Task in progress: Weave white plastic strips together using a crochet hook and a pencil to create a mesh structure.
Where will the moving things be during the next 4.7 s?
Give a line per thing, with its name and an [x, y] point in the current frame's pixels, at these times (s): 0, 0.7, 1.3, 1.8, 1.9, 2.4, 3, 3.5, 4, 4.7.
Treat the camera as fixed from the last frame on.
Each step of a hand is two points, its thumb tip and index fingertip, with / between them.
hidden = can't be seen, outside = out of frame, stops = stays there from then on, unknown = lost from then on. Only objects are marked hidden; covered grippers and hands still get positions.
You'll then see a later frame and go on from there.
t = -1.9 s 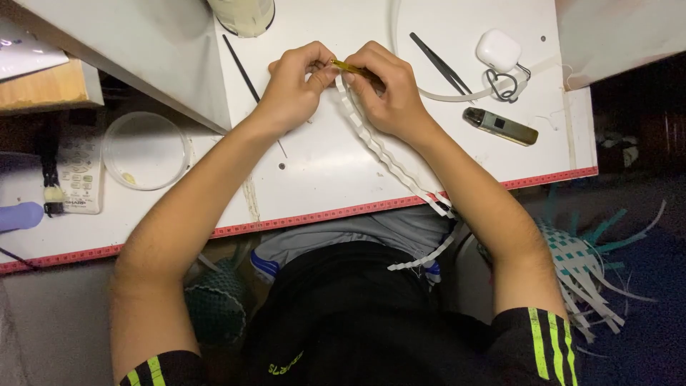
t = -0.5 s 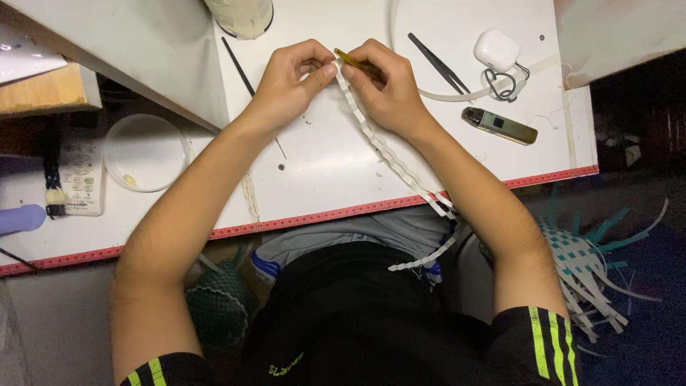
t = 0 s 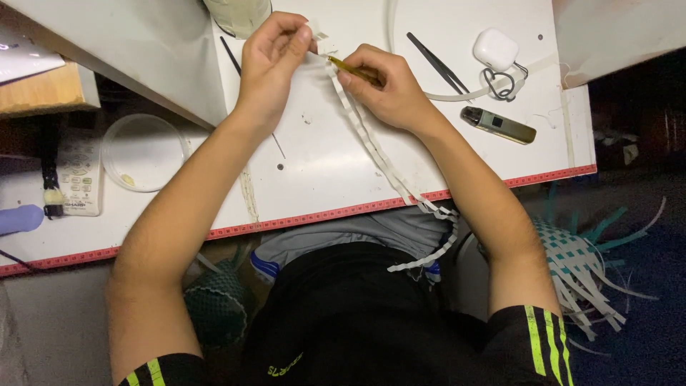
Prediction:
yellow craft knife: [352, 70] [366, 42] [363, 49] [358, 65] [367, 48] [384, 37] [362, 54] [355, 63] [347, 66] [362, 49]
crimped white plastic strips: [381, 161] [386, 151] [381, 149] [379, 149] [384, 149] [370, 152] [361, 137] [369, 132] [368, 132] [358, 119]
left hand: [308, 29]/[308, 32] [338, 60]/[336, 61] [340, 64]/[336, 64] [333, 54]/[333, 53] [329, 49]/[331, 61] [357, 95]/[351, 88] [343, 70]/[342, 62] [337, 60]/[332, 57] [335, 61]/[327, 54] [358, 100]/[345, 72]
right hand: [341, 74]/[341, 79] [357, 50]/[365, 64] [350, 59]/[352, 66] [342, 70]/[360, 85] [353, 56]/[369, 73] [365, 41]/[384, 67] [349, 62]/[358, 71] [343, 71]/[351, 81] [339, 76]/[353, 83] [349, 56]/[366, 77]

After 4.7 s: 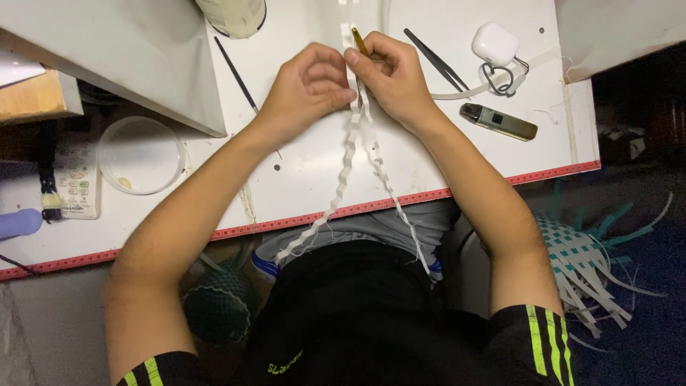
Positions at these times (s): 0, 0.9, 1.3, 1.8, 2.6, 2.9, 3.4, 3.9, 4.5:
yellow craft knife: [360, 44] [361, 39] [355, 64] [346, 77] [367, 43] [356, 61] [371, 37] [361, 55] [359, 60]
crimped white plastic strips: [357, 116] [342, 94] [332, 84] [328, 79] [338, 52] [331, 40] [352, 28] [330, 27] [332, 24]
left hand: [357, 97]/[343, 68] [353, 79]/[341, 77] [341, 64]/[339, 56] [324, 46]/[318, 50] [349, 80]/[342, 71] [338, 60]/[331, 48] [353, 85]/[352, 79] [334, 59]/[336, 58] [335, 61]/[335, 66]
right hand: [347, 52]/[365, 72] [349, 54]/[355, 55] [338, 68]/[352, 79] [328, 91]/[344, 93] [347, 57]/[354, 59] [341, 72]/[352, 77] [353, 47]/[366, 57] [343, 66]/[353, 67] [346, 63]/[347, 70]

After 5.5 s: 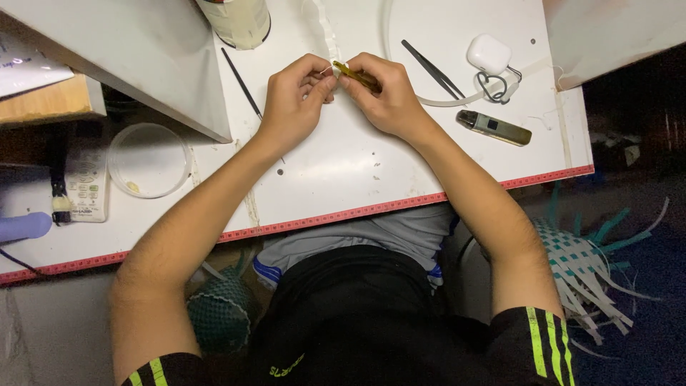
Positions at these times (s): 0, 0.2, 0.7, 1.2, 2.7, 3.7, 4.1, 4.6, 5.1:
yellow craft knife: [356, 75] [356, 76] [354, 87] hidden [400, 113] [400, 112] [398, 113] [395, 120] [394, 127]
crimped white plastic strips: [330, 41] [331, 40] [335, 49] [345, 60] [350, 72] stops
left hand: [332, 79]/[334, 80] [333, 81]/[333, 83] [328, 74]/[330, 71] [320, 104]/[351, 94] [339, 113]/[356, 96] [324, 107]/[357, 102] [327, 108]/[356, 102] [329, 106]/[356, 101] [329, 103]/[356, 97]
right hand: [343, 79]/[346, 83] [342, 79]/[345, 85] [347, 94]/[356, 98] [373, 65]/[365, 69] [368, 97]/[383, 112] [368, 94]/[384, 113] [367, 93]/[383, 114] [366, 97]/[383, 118] [369, 104]/[384, 123]

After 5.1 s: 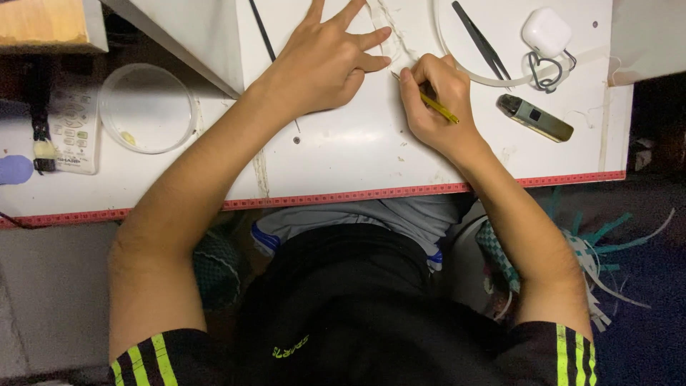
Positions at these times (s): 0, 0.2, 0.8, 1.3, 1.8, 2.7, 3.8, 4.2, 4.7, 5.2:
yellow craft knife: [431, 102] [430, 103] [443, 108] [432, 75] [433, 72] [424, 77] [418, 78] [421, 76] [423, 80] [429, 90]
left hand: [358, 63]/[389, 61] [358, 62]/[388, 62] [357, 64]/[388, 60] [346, 61]/[393, 59] [348, 63]/[388, 62] [336, 50]/[373, 36] [374, 51]/[379, 26] [376, 42]/[377, 21] [376, 28]/[361, 33] [377, 30]/[356, 45]
right hand: [406, 71]/[419, 96] [404, 72]/[419, 99] [408, 78]/[423, 101] [397, 50]/[411, 71] [397, 46]/[408, 66] [390, 48]/[407, 74] [389, 50]/[402, 73] [390, 45]/[404, 71] [394, 47]/[405, 74] [400, 58]/[416, 84]

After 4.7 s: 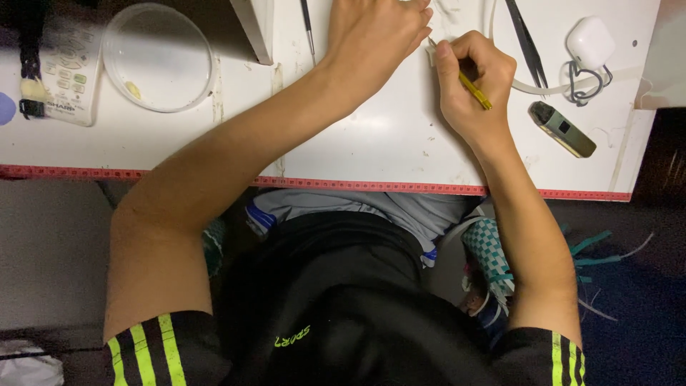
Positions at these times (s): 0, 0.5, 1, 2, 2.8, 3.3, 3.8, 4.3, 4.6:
yellow craft knife: [466, 81] [471, 93] [468, 99] [468, 102] [468, 106] [478, 98] [467, 105] [485, 96] [464, 96]
left hand: [421, 16]/[405, 20] [421, 19]/[397, 31] [423, 20]/[397, 29] [425, 53]/[426, 11] [385, 79]/[426, 74] [386, 84]/[427, 79] [386, 80]/[429, 77] [383, 86]/[427, 79] [387, 76]/[425, 74]
right hand: [443, 42]/[448, 72] [446, 54]/[457, 84] [446, 60]/[458, 88] [446, 62]/[454, 92] [446, 65]/[455, 94] [451, 59]/[458, 88] [445, 64]/[455, 93] [463, 55]/[465, 78] [447, 67]/[440, 61]

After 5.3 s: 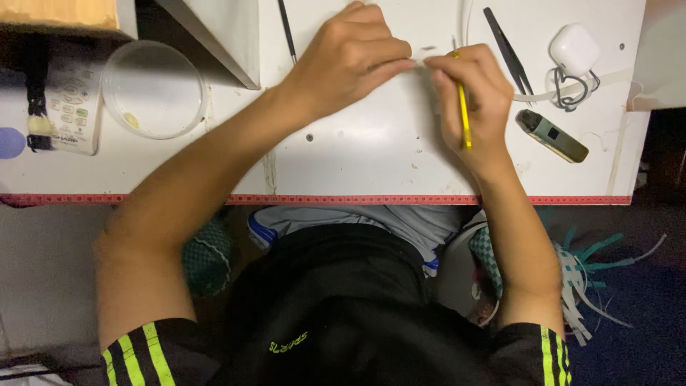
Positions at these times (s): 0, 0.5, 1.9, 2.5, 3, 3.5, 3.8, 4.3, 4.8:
yellow craft knife: [462, 102] [471, 71] [454, 92] [450, 93] [449, 93] [456, 88] [451, 90] [451, 92] [464, 87]
left hand: [420, 64]/[403, 62] [416, 52]/[419, 61] [416, 62]/[419, 67] [410, 64]/[406, 71] [418, 60]/[417, 67] [421, 56]/[421, 60] [415, 60]/[413, 67] [414, 59]/[412, 72] [422, 64]/[423, 63]
right hand: [443, 68]/[430, 59] [437, 43]/[437, 54] [426, 67]/[424, 69] [424, 62]/[425, 67] [435, 61]/[430, 67] [433, 59]/[433, 66] [430, 59]/[429, 65] [429, 66]/[428, 68] [445, 56]/[443, 59]

